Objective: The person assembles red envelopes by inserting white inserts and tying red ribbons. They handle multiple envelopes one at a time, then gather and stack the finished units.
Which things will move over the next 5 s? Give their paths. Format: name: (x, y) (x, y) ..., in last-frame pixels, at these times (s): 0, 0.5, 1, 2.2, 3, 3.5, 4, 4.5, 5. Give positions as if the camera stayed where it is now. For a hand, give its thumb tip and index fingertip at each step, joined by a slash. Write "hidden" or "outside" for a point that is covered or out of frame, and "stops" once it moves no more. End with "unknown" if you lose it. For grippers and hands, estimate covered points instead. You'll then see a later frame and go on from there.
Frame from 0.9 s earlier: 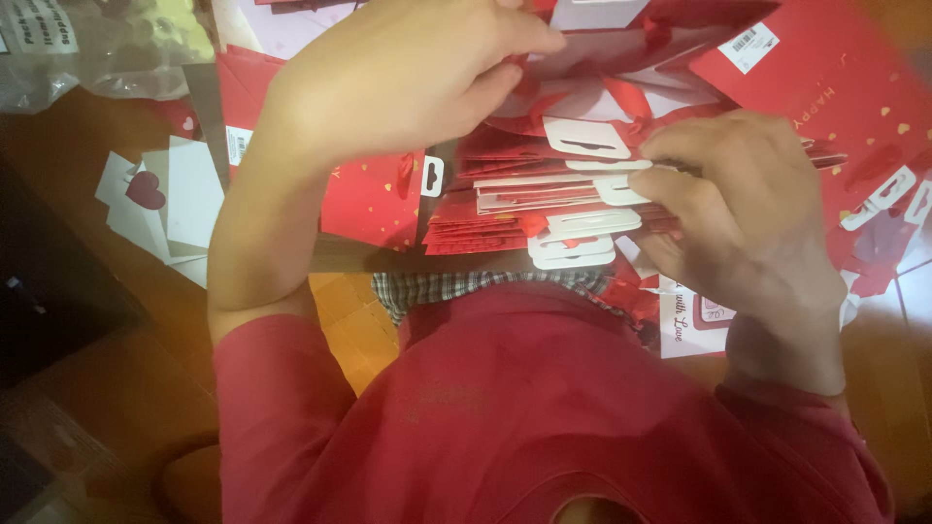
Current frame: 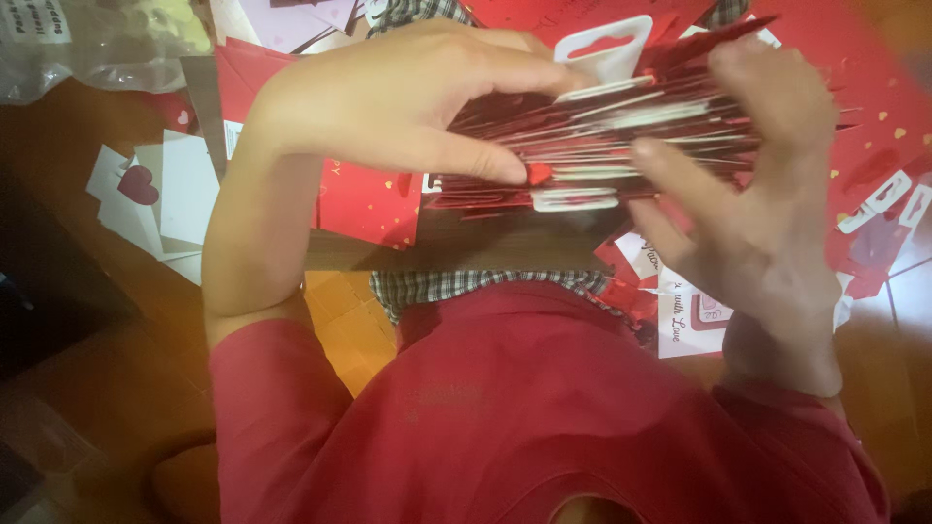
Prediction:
stack of red gift bags with white hang tags: (612, 138) (602, 140) (592, 144) (552, 158) (557, 147) (568, 154) (562, 183) (567, 169) (589, 201)
left hand: (520, 182)/(592, 82) (494, 173)/(594, 89) (478, 171)/(556, 95) (443, 189)/(470, 121) (482, 158)/(486, 91) (475, 186)/(498, 111) (492, 258)/(499, 183) (493, 224)/(490, 166) (506, 226)/(556, 166)
right hand: (637, 191)/(646, 149) (585, 214)/(591, 163) (546, 241)/(527, 196) (567, 240)/(563, 209) (569, 253)/(556, 231) (577, 255)/(567, 242) (570, 244)/(598, 190) (590, 220)/(674, 74) (616, 254)/(743, 112)

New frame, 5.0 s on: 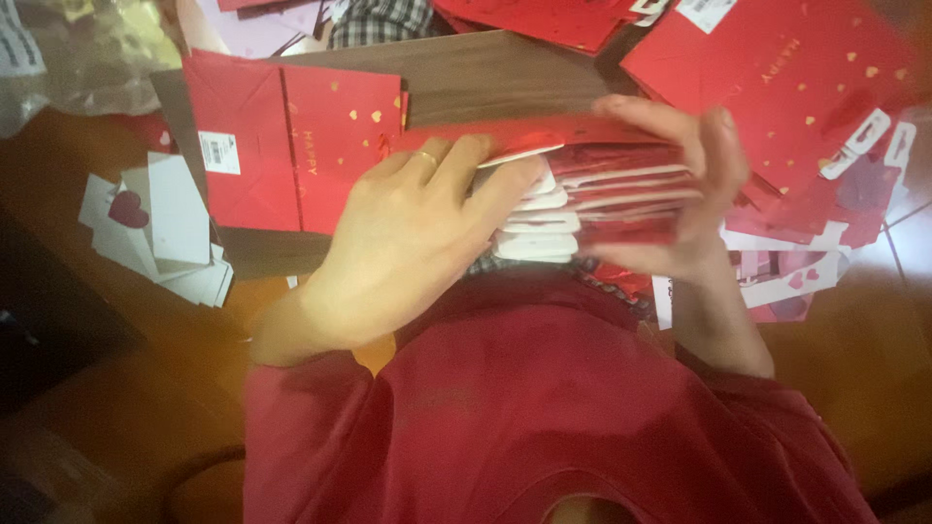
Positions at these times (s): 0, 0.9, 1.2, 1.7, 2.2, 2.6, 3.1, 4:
stack of red gift bags with white hang tags: (568, 192) (522, 210) (499, 223) (417, 172) stops
red gift bag with white hang tag: (546, 19) (546, 19) (546, 19) (546, 19) outside outside (718, 61) (732, 85)
left hand: (485, 224)/(529, 160) (523, 260)/(517, 230) (467, 212)/(446, 158) (551, 96)/(568, 43) (565, 40)/outside (560, 54)/(573, 25) (547, 77)/(564, 40) (596, 120)/(586, 97)
right hand: (600, 244)/(717, 90) (582, 236)/(620, 194) (559, 215)/(588, 175) (505, 137)/(528, 73) (609, 70)/outside (664, 91)/(856, 14) (689, 97)/(712, 97) (661, 179)/(691, 169)

